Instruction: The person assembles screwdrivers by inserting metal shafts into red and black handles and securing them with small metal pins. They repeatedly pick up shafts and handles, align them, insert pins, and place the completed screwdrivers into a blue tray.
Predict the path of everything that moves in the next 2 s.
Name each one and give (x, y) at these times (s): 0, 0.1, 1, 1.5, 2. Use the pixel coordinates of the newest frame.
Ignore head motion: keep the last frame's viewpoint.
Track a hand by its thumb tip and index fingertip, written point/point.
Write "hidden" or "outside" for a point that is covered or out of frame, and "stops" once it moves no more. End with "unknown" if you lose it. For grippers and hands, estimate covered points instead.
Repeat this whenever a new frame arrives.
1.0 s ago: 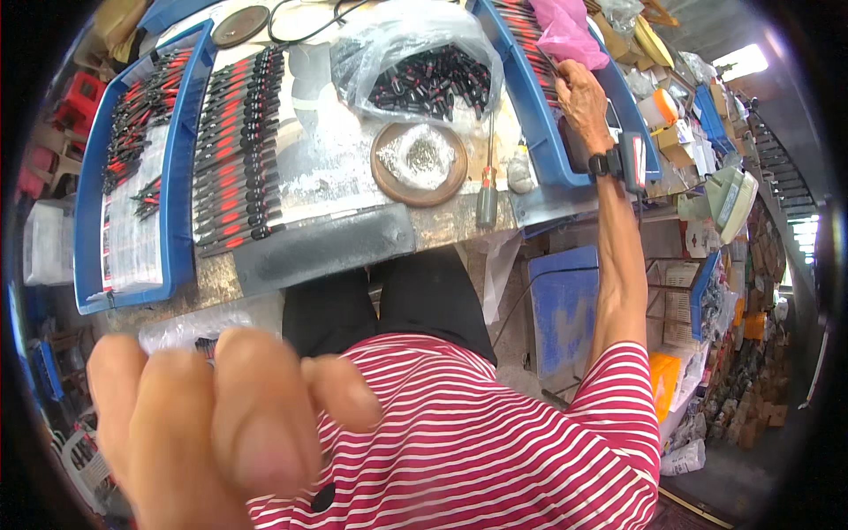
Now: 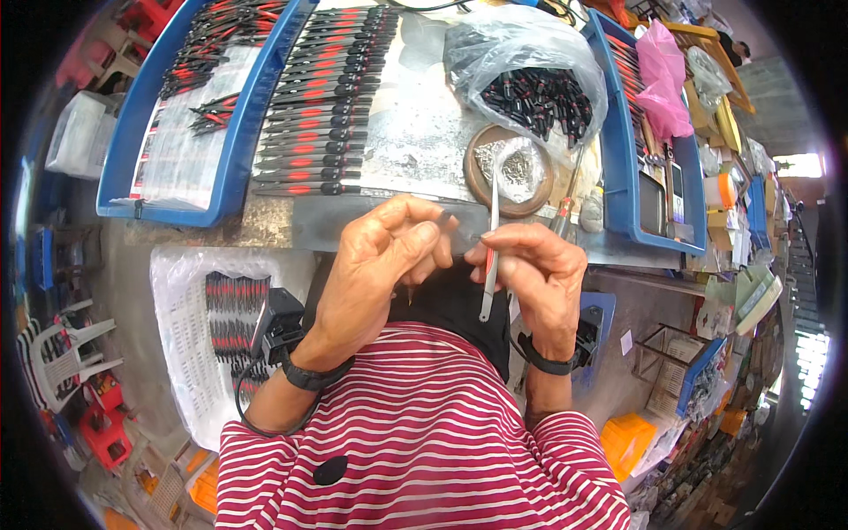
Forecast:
flat metal shaft with red grip: (492, 258) (487, 267) (440, 284) (435, 285) (435, 288)
dark metal shaft with pointed tip: (429, 249) (425, 247) (427, 287) (426, 291) hidden
left hand: (431, 227)/(447, 222) (426, 225)/(442, 218) (438, 250)/(434, 241) (435, 246)/(431, 241) (441, 247)/(439, 252)
right hand: (497, 262)/(485, 230) (489, 274)/(482, 236) (434, 279)/(452, 232) (429, 276)/(443, 230) (436, 272)/(442, 229)

